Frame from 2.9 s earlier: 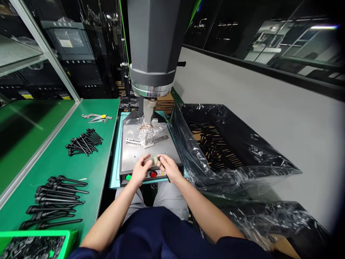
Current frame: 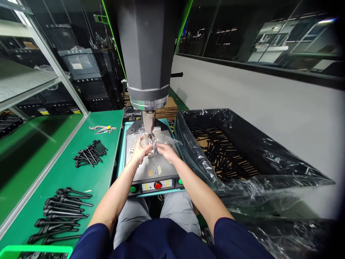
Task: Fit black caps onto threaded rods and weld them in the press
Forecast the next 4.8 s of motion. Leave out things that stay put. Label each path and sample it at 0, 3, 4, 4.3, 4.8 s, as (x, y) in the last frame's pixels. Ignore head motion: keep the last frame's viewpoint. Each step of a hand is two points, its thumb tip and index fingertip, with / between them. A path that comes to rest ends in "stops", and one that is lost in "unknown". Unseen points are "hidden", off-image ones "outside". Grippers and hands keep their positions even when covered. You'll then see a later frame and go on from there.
black threaded rod with cap: (151, 142) (145, 142) (149, 140) (148, 176) (134, 174)
clear plastic film: (153, 142) (144, 144) (146, 139) (149, 143) (149, 143)
left hand: (153, 145)/(139, 138) (130, 153)/(127, 148) (146, 142)/(144, 144) (143, 156)/(142, 157) (141, 178)/(143, 175)
right hand: (155, 149)/(154, 145) (184, 175)/(184, 172) (152, 140)/(152, 137) (155, 161)/(154, 159) (138, 174)/(135, 167)

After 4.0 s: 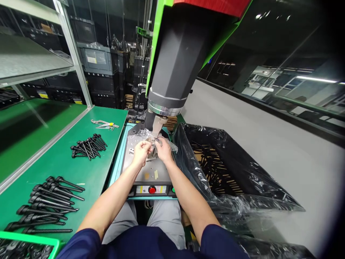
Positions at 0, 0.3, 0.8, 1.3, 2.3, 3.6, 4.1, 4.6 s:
black threaded rod with cap: (157, 142) (154, 175) (139, 172) (111, 167) (72, 161) (76, 156) stops
small black round cap: hidden hidden hidden hidden hidden hidden outside (145, 183)
left hand: (152, 144)/(149, 146) (145, 157)/(143, 158) (141, 178)/(142, 176) (100, 156)/(101, 157) (81, 159)/(77, 159) outside outside (144, 184)/(145, 182)
right hand: (156, 143)/(156, 141) (159, 164)/(156, 162) (141, 172)/(138, 165) (146, 176)/(145, 169) (197, 199)/(192, 194) unknown

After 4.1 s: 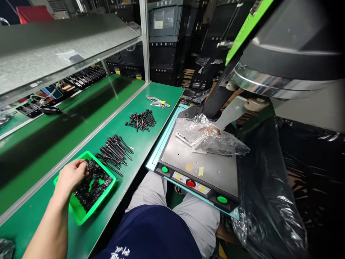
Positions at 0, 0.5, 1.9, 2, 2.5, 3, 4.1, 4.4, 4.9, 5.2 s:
black threaded rod: hidden hidden (205, 184) (206, 184) (208, 182) (205, 183) (211, 142) (212, 133) (208, 134) (208, 134)
small black round cap: (86, 168) (188, 174) (202, 179) (204, 180) (210, 177) (208, 167) hidden hidden hidden hidden
clear plastic film: (210, 136) (210, 136) (210, 136) (210, 136) (210, 136) (210, 136) (205, 128) (204, 128) (203, 131) (202, 132)
left hand: (88, 164)/(89, 166) (188, 176)/(189, 173) (200, 180)/(200, 174) (200, 181)/(202, 175) (207, 178)/(208, 174) (201, 138)/(194, 134) (209, 124)/(202, 115) (207, 124)/(201, 117) (205, 127)/(199, 121) (196, 126)/(189, 122)

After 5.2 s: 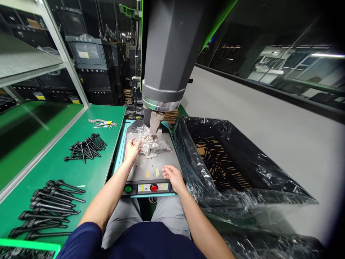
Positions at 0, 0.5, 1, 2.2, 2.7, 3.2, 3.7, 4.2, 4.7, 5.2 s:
black threaded rod: (152, 142) (152, 142) (152, 142) (152, 142) (155, 141) (160, 151) (154, 161) (128, 167) (59, 215) hidden
small black round cap: hidden hidden hidden hidden (154, 138) (158, 150) (155, 161) (123, 156) hidden hidden
left hand: (140, 139)/(135, 137) (128, 184)/(118, 174) (127, 187)/(120, 175) (146, 144)/(144, 143) (147, 139)/(145, 140) (143, 143)/(142, 144) (142, 165)/(141, 157) (131, 176)/(132, 175) (60, 214)/(54, 211) (58, 217)/(50, 218)
right hand: (165, 167)/(164, 167) (177, 184)/(187, 176) (178, 187)/(186, 176) (156, 164)/(155, 160) (153, 141)/(153, 136) (156, 153)/(157, 147) (153, 166)/(155, 158) (137, 162)/(137, 157) (133, 180)/(134, 177) (139, 186)/(138, 183)

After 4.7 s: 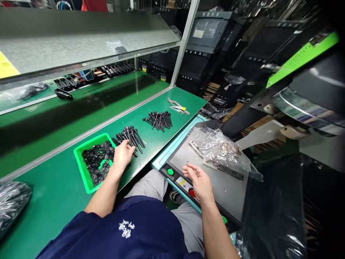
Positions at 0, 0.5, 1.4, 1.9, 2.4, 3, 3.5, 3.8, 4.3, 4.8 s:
black threaded rod: hidden hidden hidden hidden outside (225, 194) (215, 194) (210, 197) (219, 208) (225, 177)
small black round cap: hidden hidden hidden (134, 159) (191, 163) (213, 181) (207, 183) (202, 186) (213, 188) (222, 165)
left hand: (134, 146)/(131, 142) (131, 147)/(128, 144) (104, 164)/(105, 164) (138, 163)/(138, 159) (195, 168)/(194, 163) (212, 187)/(214, 179) (207, 188)/(210, 180) (202, 190)/(204, 183) (216, 193)/(214, 188) (223, 140)/(214, 140)
right hand: (188, 167)/(187, 165) (191, 177)/(189, 173) unknown

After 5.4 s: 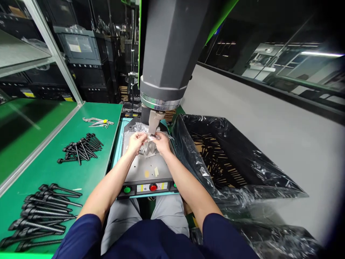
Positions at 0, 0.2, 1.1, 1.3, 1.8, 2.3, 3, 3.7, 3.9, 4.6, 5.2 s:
black threaded rod: (151, 140) (150, 141) (150, 144) (150, 144) (150, 144) (150, 144) (150, 144) (150, 144) (154, 143) (157, 153) (147, 169)
small black round cap: hidden hidden hidden hidden hidden hidden hidden hidden (156, 139) (157, 152) (151, 159)
left hand: (148, 135)/(145, 135) (147, 134)/(144, 135) (147, 135)/(144, 137) (147, 136)/(142, 136) (123, 176)/(115, 170) (126, 187)/(118, 180) (133, 161)/(130, 156) (147, 138)/(145, 141) (146, 138)/(145, 140) (143, 142)/(142, 144) (147, 181)/(148, 178)
right hand: (151, 137)/(153, 134) (150, 136)/(150, 134) (158, 144)/(156, 146) (161, 159)/(160, 161) (179, 180)/(183, 173) (177, 183)/(184, 175) (182, 182)/(184, 176) (154, 149)/(154, 144) (156, 144)/(158, 136) (156, 155)/(155, 149) (150, 162)/(149, 157)

